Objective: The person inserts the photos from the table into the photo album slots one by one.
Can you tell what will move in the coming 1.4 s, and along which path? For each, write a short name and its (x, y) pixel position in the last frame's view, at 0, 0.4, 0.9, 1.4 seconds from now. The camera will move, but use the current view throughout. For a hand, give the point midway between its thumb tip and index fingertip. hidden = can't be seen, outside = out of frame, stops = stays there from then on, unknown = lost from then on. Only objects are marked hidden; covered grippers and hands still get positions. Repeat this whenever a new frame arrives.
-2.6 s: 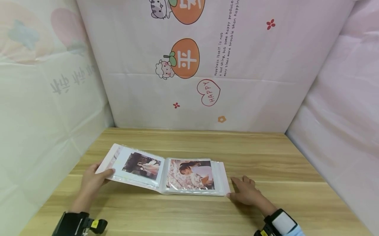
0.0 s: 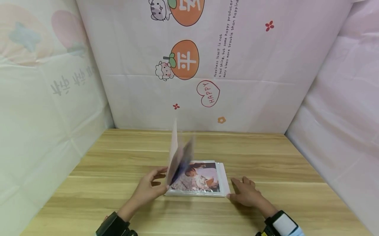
white photo album: (192, 173) (195, 170) (199, 173) (199, 177)
left hand: (172, 178) (177, 185) (182, 193) unknown

